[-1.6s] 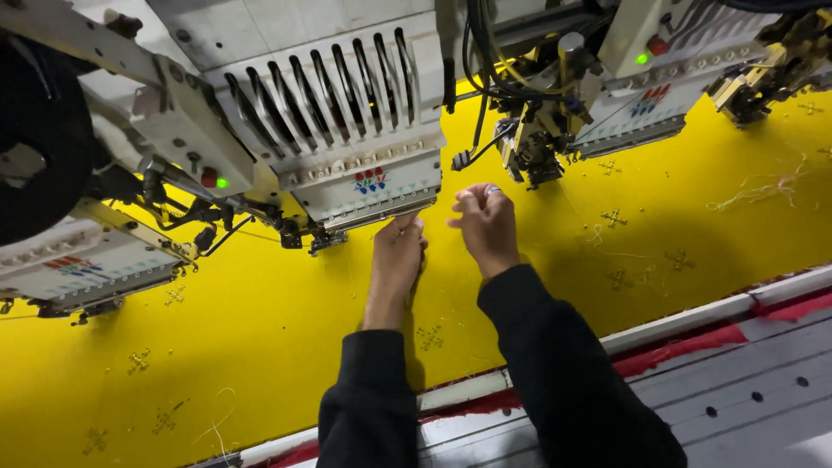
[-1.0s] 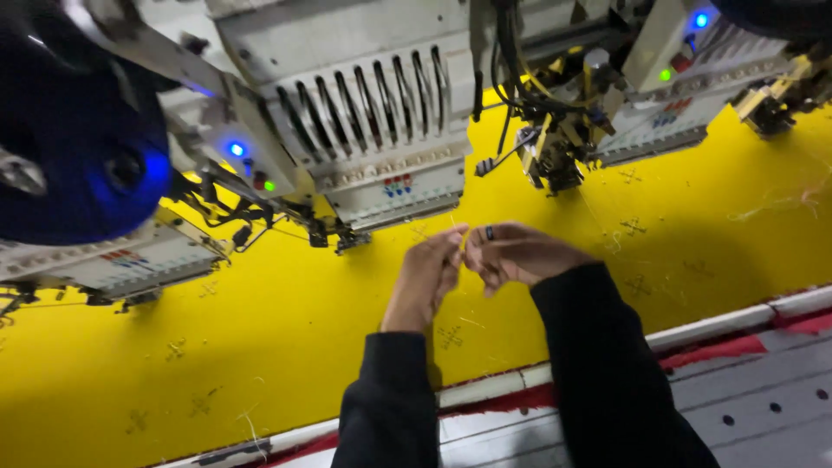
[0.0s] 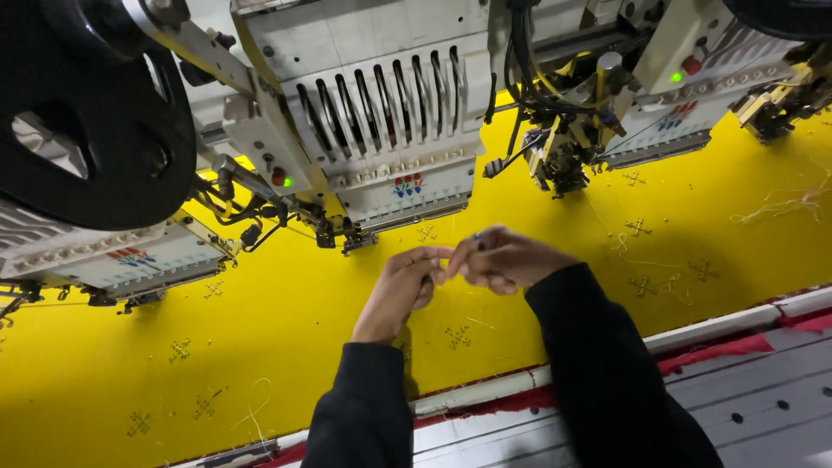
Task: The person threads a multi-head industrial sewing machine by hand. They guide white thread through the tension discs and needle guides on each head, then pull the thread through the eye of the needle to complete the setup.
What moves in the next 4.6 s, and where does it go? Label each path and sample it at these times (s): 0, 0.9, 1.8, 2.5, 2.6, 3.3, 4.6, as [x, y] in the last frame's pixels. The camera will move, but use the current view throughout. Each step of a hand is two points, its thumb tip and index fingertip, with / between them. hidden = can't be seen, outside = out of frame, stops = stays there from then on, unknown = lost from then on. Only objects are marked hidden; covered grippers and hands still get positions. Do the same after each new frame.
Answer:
white thread: [446, 264] [477, 275] [381, 261] [389, 271] [386, 267] [392, 277] [422, 214]
left hand: [432, 264]/[451, 252] [473, 295]/[496, 297] [371, 241]/[373, 238] [389, 283]/[394, 282] [383, 279]/[386, 280] [392, 298]/[419, 288] [419, 197]/[417, 233]
right hand: [462, 269]/[451, 274] [461, 221]/[442, 216] [423, 279]/[416, 266] [392, 243]/[384, 243] [398, 245]/[389, 245] [395, 252]/[376, 259] [440, 224]/[446, 243]

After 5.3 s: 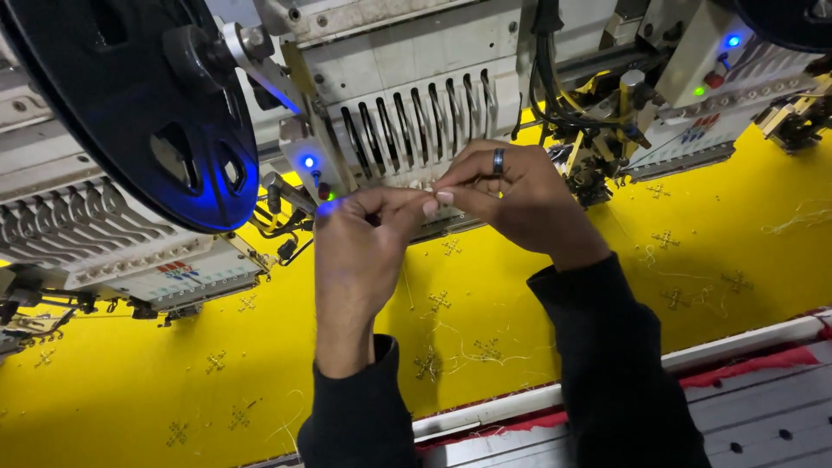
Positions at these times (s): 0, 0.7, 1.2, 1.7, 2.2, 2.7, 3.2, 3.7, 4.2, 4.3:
white thread: [433, 196] [437, 167] [467, 243] [455, 239] [452, 240] [450, 248] [455, 201] [443, 150] [455, 169] [445, 161]
left hand: [439, 207]/[437, 203] [430, 206]/[430, 214] [481, 315]/[488, 314] [454, 225]/[452, 264] [449, 223]/[465, 218] [440, 229]/[469, 216] [447, 229]/[440, 231] [432, 182]/[440, 188] [446, 167]/[452, 149] [432, 169]/[441, 151]
right hand: [439, 193]/[432, 184] [454, 91]/[449, 102] [459, 199]/[456, 210] [478, 245]/[482, 260] [466, 254]/[478, 271] [462, 272]/[475, 287] [474, 174]/[463, 176] [452, 88]/[455, 99] [456, 199]/[468, 221] [459, 179]/[460, 182]

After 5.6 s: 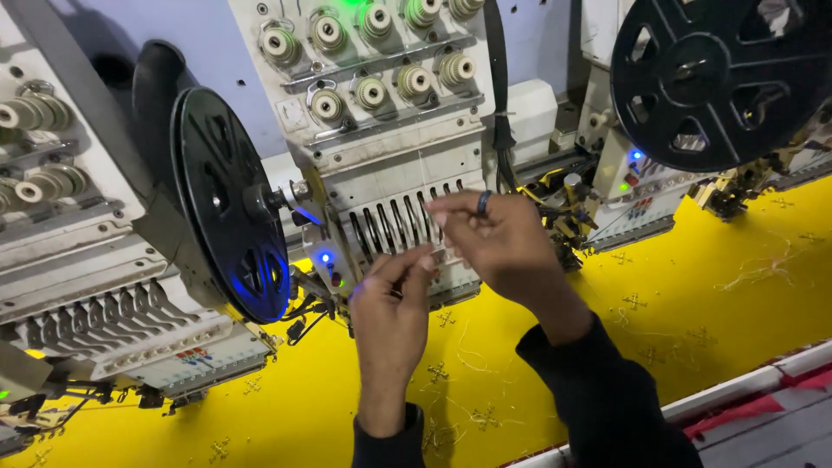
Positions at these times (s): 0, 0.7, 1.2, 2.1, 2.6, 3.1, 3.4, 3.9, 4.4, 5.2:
white thread: [433, 239] [427, 261] [439, 249] [446, 249] [444, 281] [445, 282] [449, 273] stops
left hand: [430, 259]/[435, 250] [355, 275]/[386, 311] [429, 245]/[444, 235] [439, 274]/[463, 255] [438, 289]/[443, 317] [440, 297]/[439, 291] [433, 290]/[437, 283] [433, 288]/[435, 274] [440, 293]/[435, 276] [442, 296]/[432, 276]
right hand: [445, 226]/[428, 210] [445, 239]/[417, 224] [445, 276]/[450, 281] [448, 238]/[441, 226] [472, 286]/[440, 267] [465, 274]/[449, 277] [466, 271]/[464, 263] [470, 279]/[463, 269] stops

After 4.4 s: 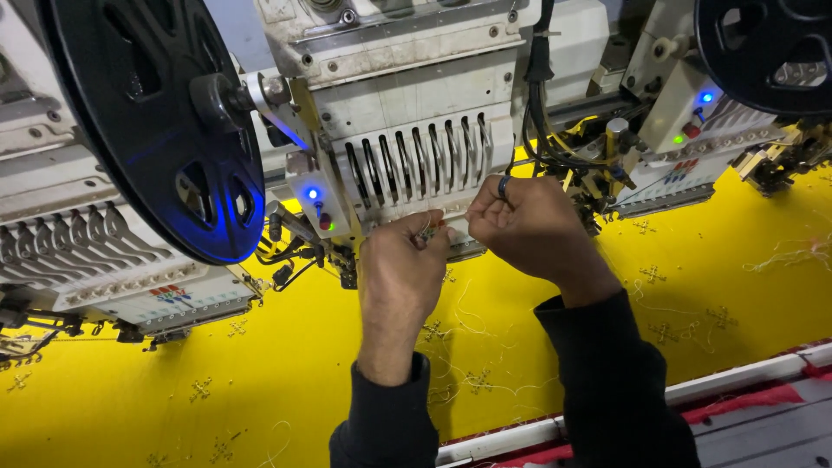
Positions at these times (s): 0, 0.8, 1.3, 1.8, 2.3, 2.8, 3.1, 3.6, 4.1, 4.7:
white thread: [455, 218] [454, 218] [454, 218] [457, 215] [454, 217] [441, 217] [443, 218] [442, 226] [454, 252] [434, 257]
left hand: [446, 244]/[442, 225] [449, 247]/[439, 224] [448, 243]/[438, 223] [451, 246]/[439, 225] [452, 247]/[440, 226] [433, 220]/[440, 202] [440, 215]/[440, 205] [431, 236]/[450, 240] [448, 264]/[457, 280] [440, 251]/[436, 267]
right hand: [482, 230]/[475, 219] [482, 229]/[473, 221] [480, 226]/[471, 221] [485, 222]/[477, 214] [479, 228]/[467, 209] [470, 219]/[466, 214] [477, 227]/[467, 213] [467, 224]/[453, 207] [473, 237]/[465, 246] [444, 250]/[430, 248]

